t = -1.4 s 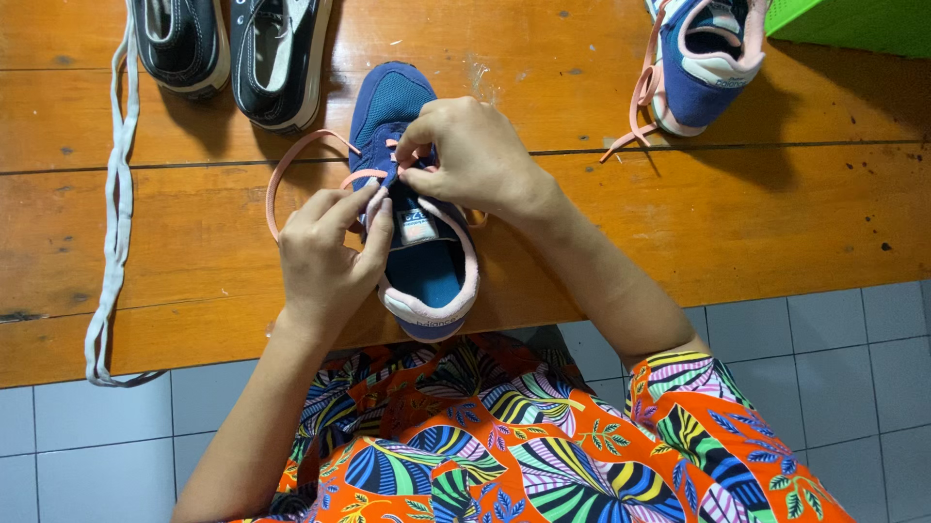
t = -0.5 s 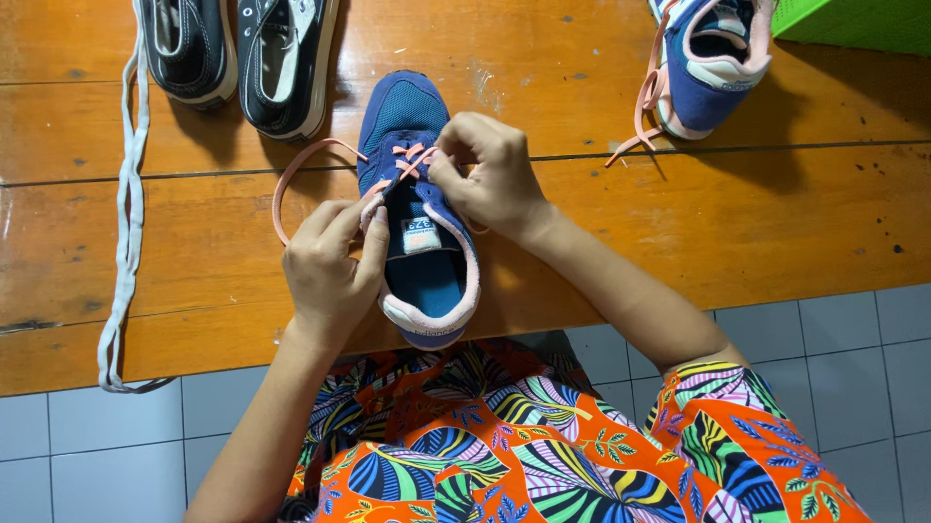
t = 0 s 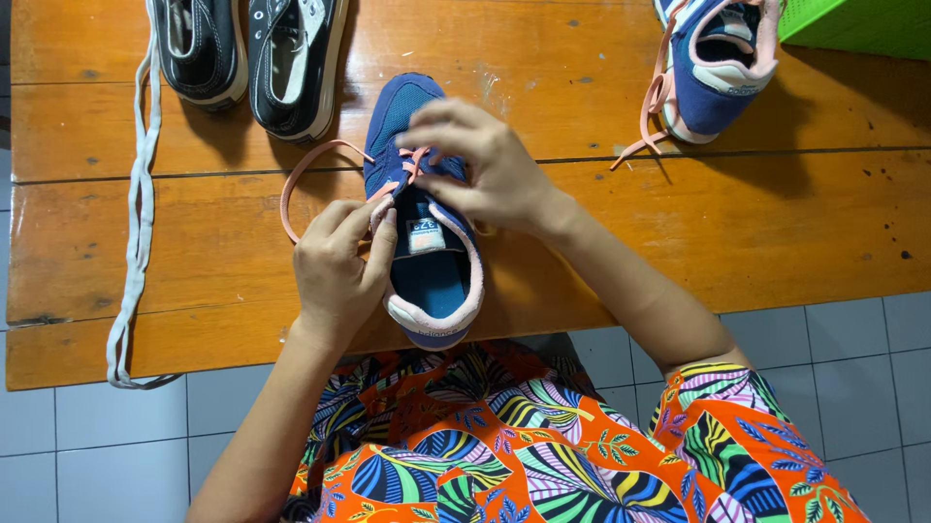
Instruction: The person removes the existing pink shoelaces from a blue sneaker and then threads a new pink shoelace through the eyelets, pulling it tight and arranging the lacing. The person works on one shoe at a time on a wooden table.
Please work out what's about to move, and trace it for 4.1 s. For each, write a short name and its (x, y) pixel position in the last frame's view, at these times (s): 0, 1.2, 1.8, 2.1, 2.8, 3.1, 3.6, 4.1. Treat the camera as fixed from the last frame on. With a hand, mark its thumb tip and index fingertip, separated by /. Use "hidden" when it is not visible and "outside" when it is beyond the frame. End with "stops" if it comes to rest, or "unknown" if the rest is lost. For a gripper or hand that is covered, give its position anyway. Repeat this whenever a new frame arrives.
pink shoelace: (415, 163) (434, 170) (411, 168) (416, 171) (461, 169) (436, 171) (416, 170) (463, 172)
right hand: (425, 184)/(411, 153) (459, 139)/(457, 119) (413, 182)/(426, 172) (415, 182)/(428, 171) (522, 161)/(530, 161) (446, 182)/(444, 153) (418, 171)/(428, 162) (502, 155)/(508, 150)

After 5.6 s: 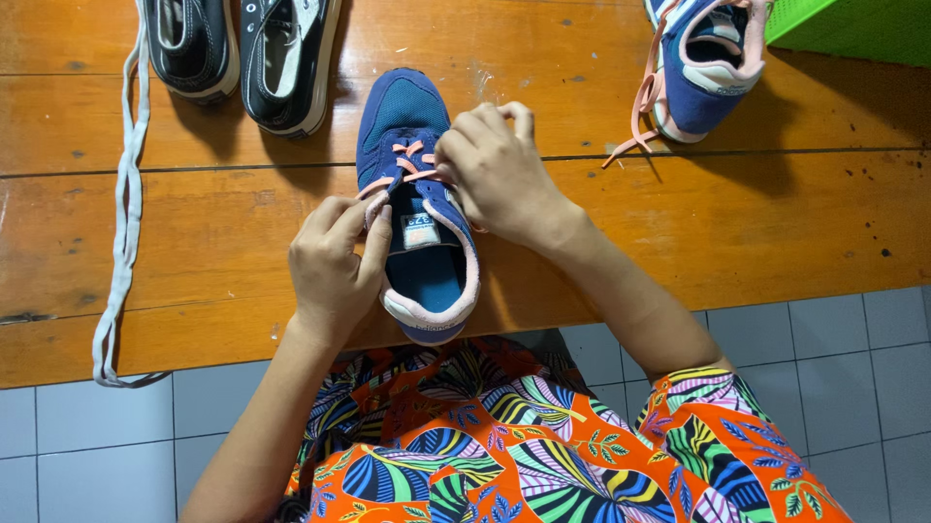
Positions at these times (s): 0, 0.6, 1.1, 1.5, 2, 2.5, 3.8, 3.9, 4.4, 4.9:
pink shoelace: (426, 171) (468, 172) (413, 168) (436, 170) (488, 172) (479, 160) (480, 156) (450, 154) stops
left hand: (384, 210)/(383, 198) (386, 210)/(383, 197) (385, 209)/(383, 198) (385, 212)/(384, 195) (385, 211)/(382, 198) (390, 163)/(391, 151) (407, 159)/(394, 157) (387, 150)/(379, 151) (354, 128)/(368, 125) (421, 176)/(389, 194)
right hand: (437, 165)/(445, 162) (496, 157)/(500, 151) (419, 172)/(423, 169) (450, 163)/(454, 158) (547, 143)/(551, 146) (458, 258)/(463, 197) (471, 205)/(465, 153) (473, 204)/(466, 153) (470, 200)/(463, 151) (469, 203)/(457, 153)

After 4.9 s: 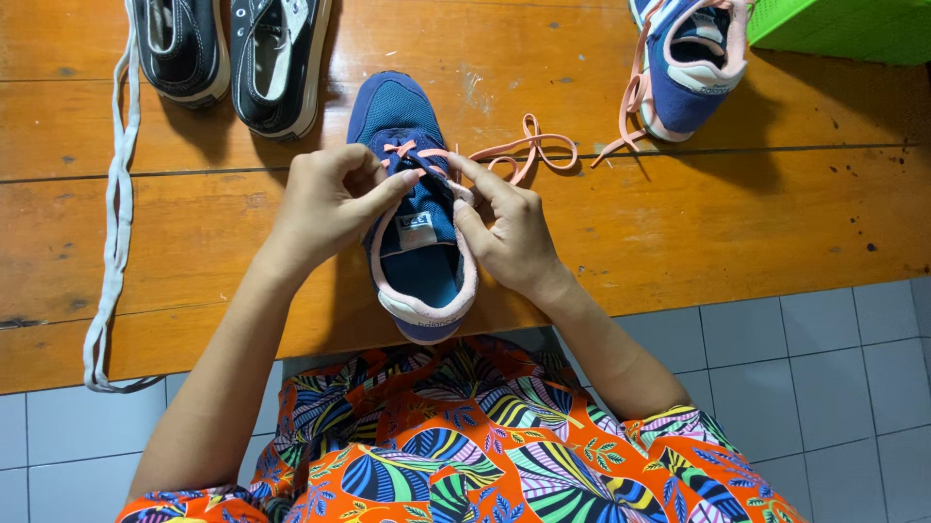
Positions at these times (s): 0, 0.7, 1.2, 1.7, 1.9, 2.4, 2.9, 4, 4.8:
left hand: (413, 176)/(381, 194) (385, 167)/(371, 166) (300, 177)/(290, 171) (417, 175)/(401, 154) (422, 182)/(408, 165) (383, 169)/(364, 172) (323, 181)/(308, 180) (343, 175)/(335, 172) (327, 162)/(315, 143)

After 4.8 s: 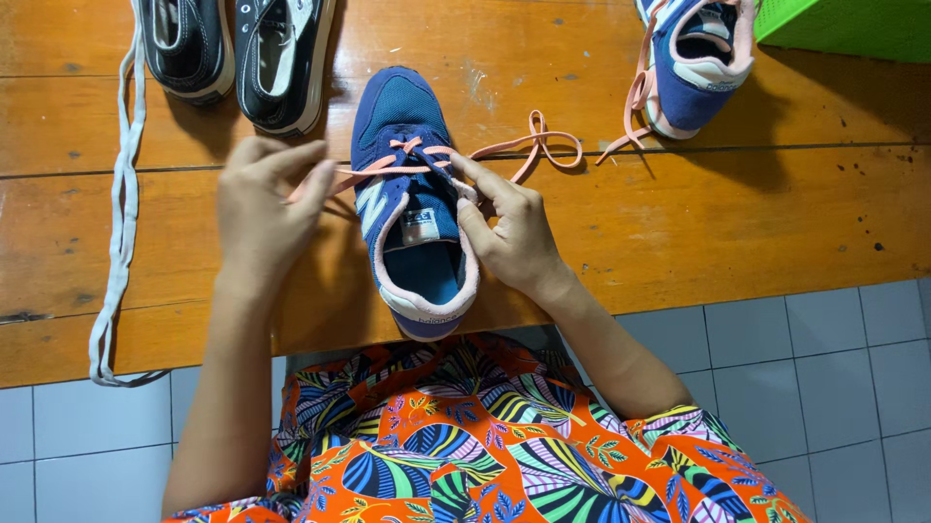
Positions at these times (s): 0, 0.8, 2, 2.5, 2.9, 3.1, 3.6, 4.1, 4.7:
pink shoelace: (433, 154) (437, 152) (414, 155) (395, 149) (401, 146) (415, 144) (403, 146) (396, 148) (433, 146)
left hand: (330, 162)/(318, 142) (370, 175)/(362, 172) (390, 210)/(375, 159) (378, 199)/(383, 171) (373, 199)/(376, 175) (374, 196)/(375, 178) (376, 203)/(379, 173) (377, 205)/(383, 176) (382, 201)/(385, 187)
right hand: (465, 202)/(453, 151) (465, 204)/(453, 153) (414, 173)/(408, 144) (400, 159)/(416, 160) (411, 138)/(430, 140) (436, 123)/(445, 133) (400, 162)/(391, 131) (402, 149)/(406, 146) (464, 120)/(464, 121)

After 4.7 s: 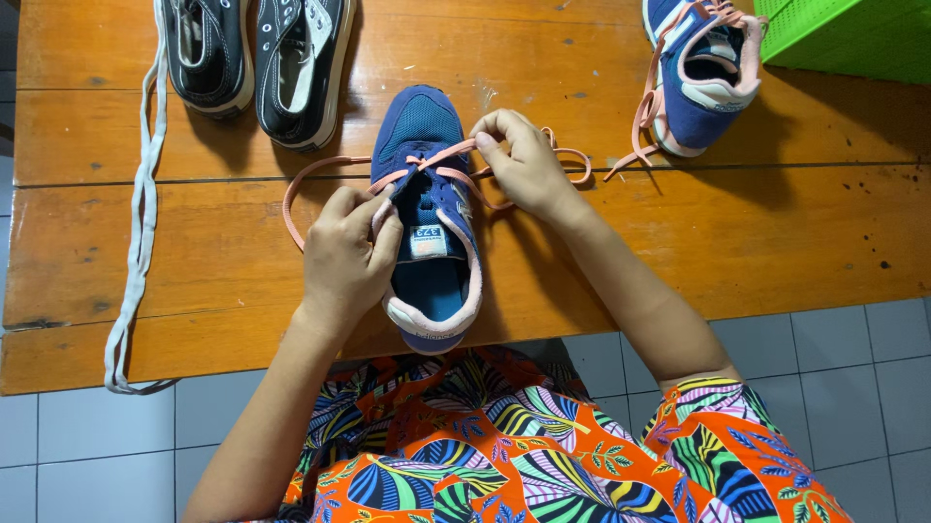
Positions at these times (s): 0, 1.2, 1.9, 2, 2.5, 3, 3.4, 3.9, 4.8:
pink shoelace: (442, 158) (444, 158) (434, 157) (432, 156) (421, 160) (464, 158) (469, 161) (421, 160) (475, 161)
right hand: (473, 133)/(473, 134) (472, 152)/(487, 151) (445, 162)/(447, 137) (430, 170)/(430, 150) (426, 163)/(432, 155) (518, 140)/(522, 137) (505, 145)/(511, 137) (419, 169)/(419, 162) (505, 154)/(510, 154)

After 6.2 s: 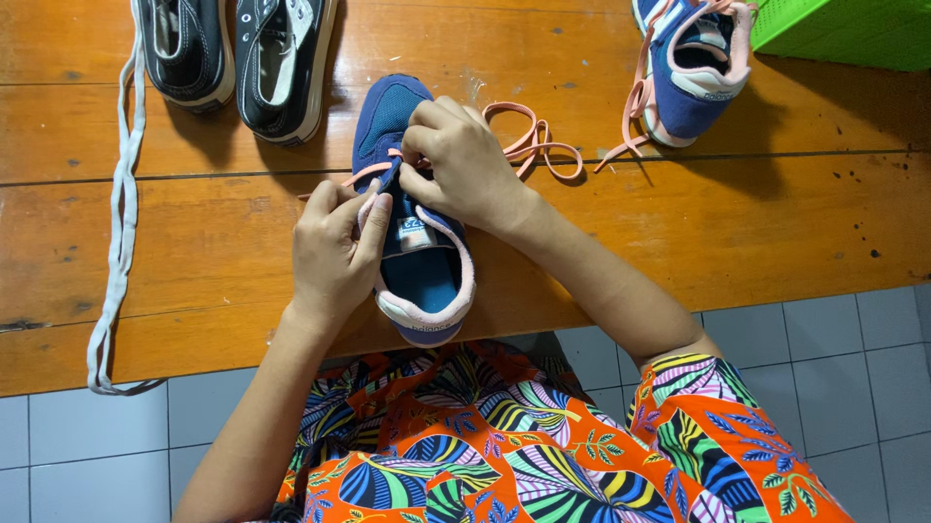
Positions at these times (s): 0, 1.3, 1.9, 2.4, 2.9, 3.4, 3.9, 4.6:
pink shoelace: (516, 148) (524, 145) (530, 143) (493, 156) (511, 151) (512, 149) (510, 150) (502, 146)
left hand: (387, 199)/(384, 186) (385, 198)/(383, 187) (384, 199)/(382, 193) (393, 202)/(380, 192) (402, 156)/(401, 138) (398, 162)/(403, 145) (410, 173)/(379, 167) (417, 168)/(395, 135)
right hand: (400, 165)/(415, 161) (404, 178)/(404, 158) (433, 166)/(445, 165) (500, 143)/(505, 125) (421, 230)/(426, 183) (445, 201)/(433, 159) stops

